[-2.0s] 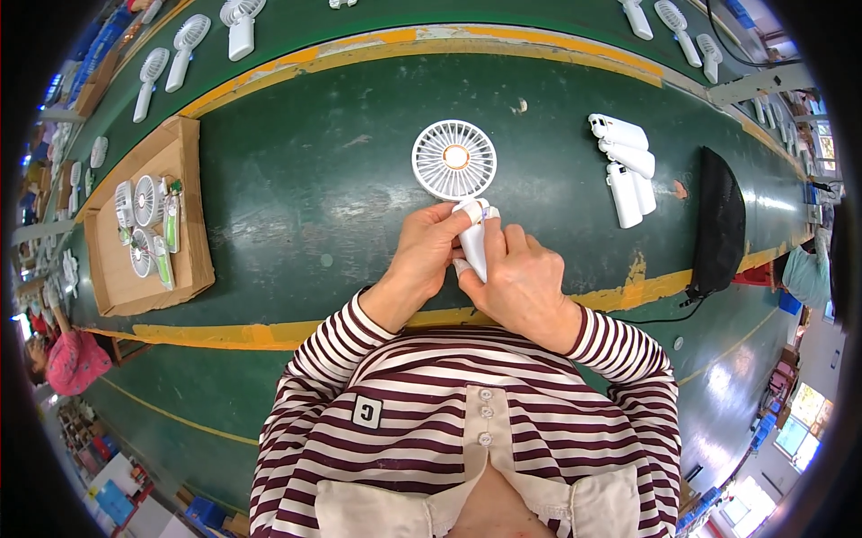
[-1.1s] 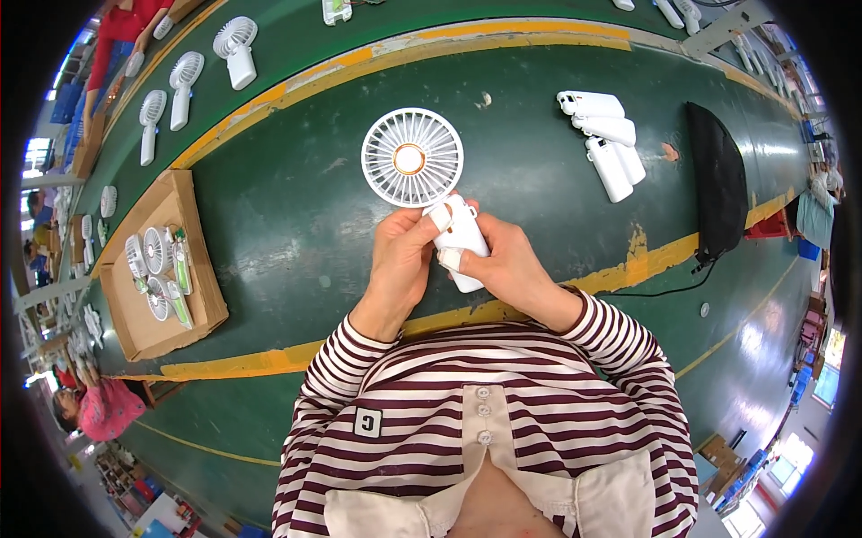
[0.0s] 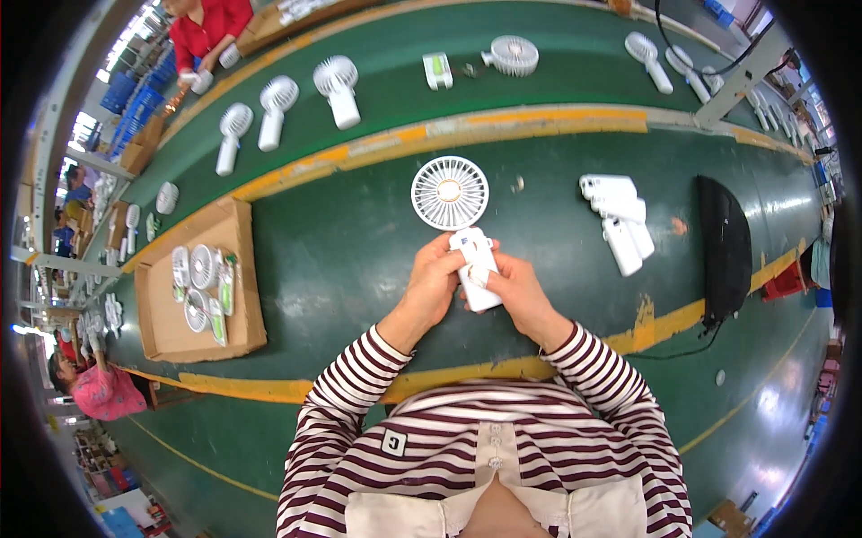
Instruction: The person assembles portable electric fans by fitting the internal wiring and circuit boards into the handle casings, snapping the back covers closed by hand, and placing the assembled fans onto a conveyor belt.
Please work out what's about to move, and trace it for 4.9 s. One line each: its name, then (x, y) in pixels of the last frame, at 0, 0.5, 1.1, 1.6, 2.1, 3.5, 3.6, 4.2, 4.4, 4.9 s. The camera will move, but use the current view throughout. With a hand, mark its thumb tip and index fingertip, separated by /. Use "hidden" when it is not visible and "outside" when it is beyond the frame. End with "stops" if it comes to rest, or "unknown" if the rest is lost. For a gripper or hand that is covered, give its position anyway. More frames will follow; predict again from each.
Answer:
white handheld fan with closed handle: (461, 225) (399, 52) (520, 101) stops
white fan with wired handle casing: (496, 58) (496, 58) (517, 59) (536, 204) (619, 249) (496, 270) (497, 272) (466, 257) (481, 271) (486, 278)
left hand: (465, 243)/(477, 228) (405, 87)/(381, 76) (452, 299)/(459, 289) (463, 305)/(471, 291) (544, 256)/(582, 252) (494, 305)/(501, 286) (497, 293)/(502, 288) (464, 262)/(475, 265) (483, 283)/(493, 288) (481, 291)/(493, 296)
right hand: (476, 272)/(466, 268) (505, 251)/(503, 232) (523, 56)/(551, 57) (546, 222)/(570, 194) (652, 254)/(676, 228) (515, 218)/(505, 207) (516, 221)/(505, 209) (489, 308)/(488, 282) (491, 301)/(478, 284) (488, 302)/(476, 277)

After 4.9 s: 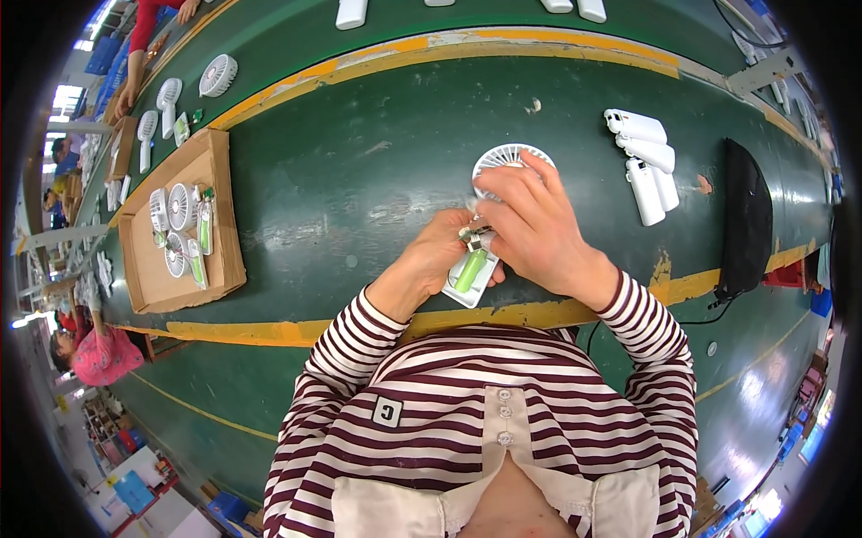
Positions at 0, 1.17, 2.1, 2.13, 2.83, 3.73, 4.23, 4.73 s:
white fan with wired handle casing: (494, 208) (484, 193) (489, 190) (488, 191) (492, 194) (495, 194) (500, 200) (505, 201)
left hand: (487, 224)/(501, 231) (467, 199)/(490, 203) (466, 188)/(498, 190) (466, 188)/(498, 190) (474, 197)/(498, 198) (484, 205)/(504, 207) (501, 227)/(509, 224) (506, 249)/(511, 222)
right hand: (496, 238)/(484, 206) (498, 243)/(494, 235) (521, 206)/(510, 198) (520, 206)/(509, 199) (527, 226)/(515, 214) (523, 230)/(513, 216) (521, 243)/(518, 229) (529, 243)/(528, 234)

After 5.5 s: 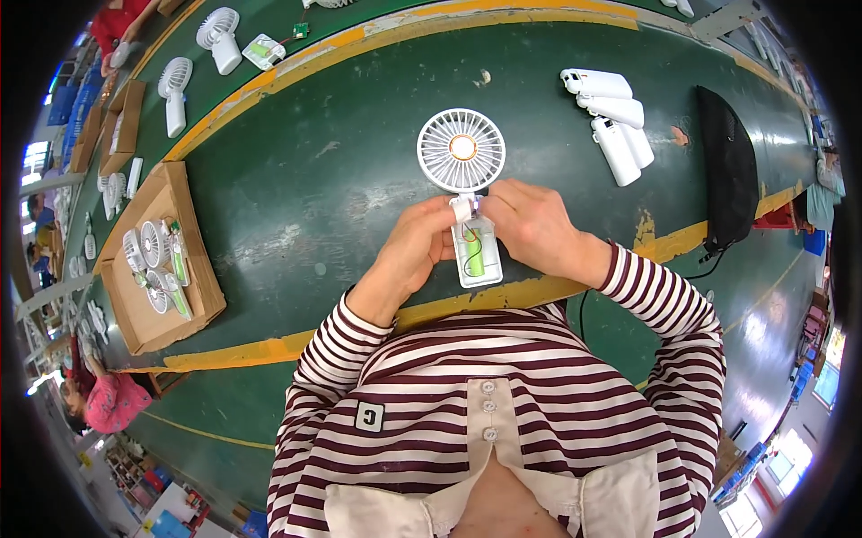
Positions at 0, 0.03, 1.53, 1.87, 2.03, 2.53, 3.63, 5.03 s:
white fan with wired handle casing: (466, 186) (466, 186) (398, 169) (391, 186) (416, 200) (414, 179) (417, 186) (396, 193)
white fan with wired handle casing: (303, 20) (303, 20) (303, 20) (303, 20) outside (279, 102) (287, 138) (287, 138)
white plastic handle back cover: (595, 83) (595, 83) (595, 83) (595, 83) (595, 83) (595, 83) (585, 84) (451, 229)
left hand: (471, 214)/(478, 202) (468, 207)/(478, 201) (424, 187)/(435, 177) (415, 198)/(427, 188) (434, 211)/(447, 200) (420, 201)/(426, 181) (432, 200)/(447, 198) (432, 185)/(458, 188)
right hand: (500, 218)/(491, 208) (500, 218)/(491, 207) (465, 209)/(444, 173) (353, 48)/(361, 7) (354, 31)/outside (286, 196)/(264, 145) (603, 100)/(587, 74) (464, 256)/(472, 195)

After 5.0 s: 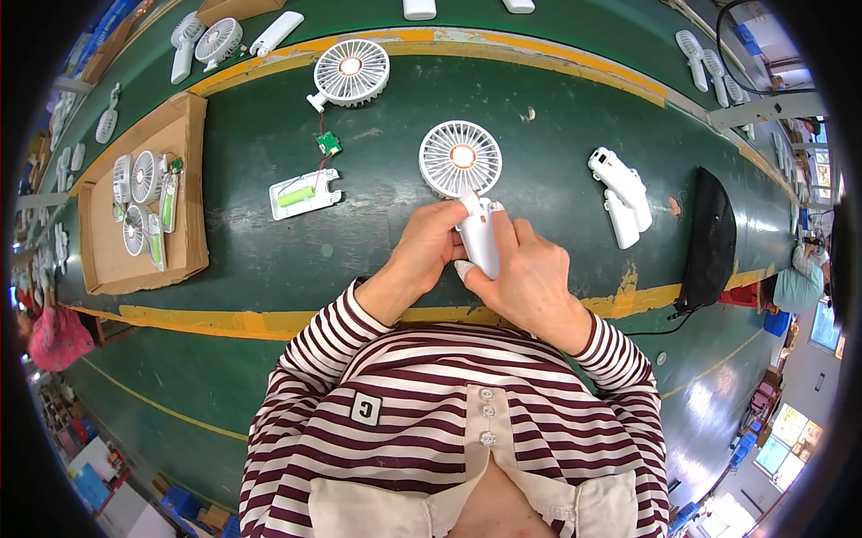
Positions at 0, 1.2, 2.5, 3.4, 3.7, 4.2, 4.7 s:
white fan with wired handle casing: (466, 191) (446, 176) (478, 97) outside stops
white fan with wired handle casing: (234, 42) (234, 42) (234, 42) (234, 42) (234, 42) outside (253, 101)
white plastic handle back cover: (481, 239) (468, 232) (490, 140) (532, 14) stops
small cardboard box: (242, 7) (242, 7) (242, 7) (242, 7) outside (585, 30) (452, 193)
bunch of white plastic handle covers: (168, 10) (168, 10) (168, 10) (168, 10) outside (639, 25) (560, 191)
left hand: (464, 196)/(483, 206) (474, 197)/(486, 191) (462, 191)/(462, 171) (463, 228)/(471, 210) (401, 33)/(414, 23) (370, 10)/(373, 7) (224, 93)/(240, 58)
right hand: (477, 268)/(500, 214) (462, 247)/(468, 229) (496, 154)/(495, 128) outside outside (598, 172)/(614, 161) (563, 312)/(576, 270)

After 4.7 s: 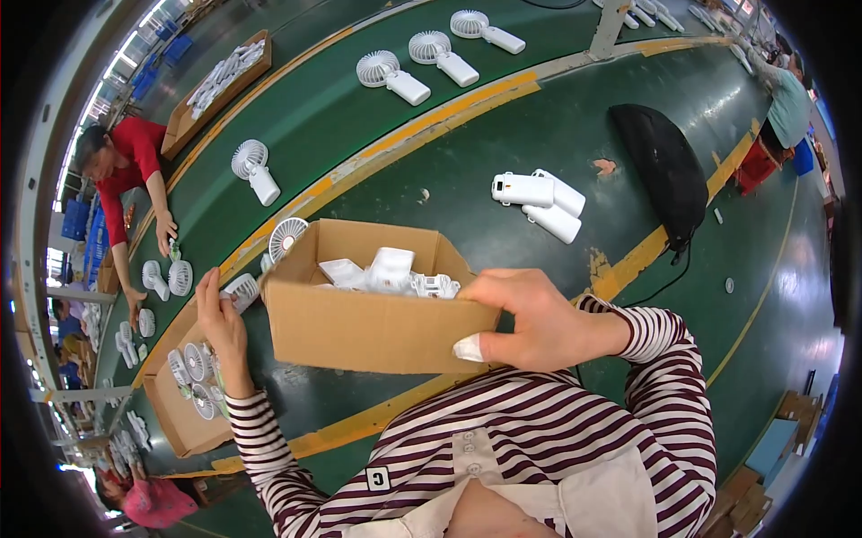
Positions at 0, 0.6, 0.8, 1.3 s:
white fan with wired handle casing: (242, 292) (254, 331) stops
small cardboard box: (377, 299) (455, 182) (450, 193) (325, 345)
bunch of white plastic handle covers: (391, 276) (428, 228) (438, 215) (458, 190)
left hand: (221, 294)/(218, 268) (393, 218)/(383, 194) (403, 213)/(390, 186) (248, 286)/(309, 263)
right hand: (468, 346)/(460, 311) (577, 188)/(547, 184) (575, 195)/(552, 193) (527, 301)/(526, 278)

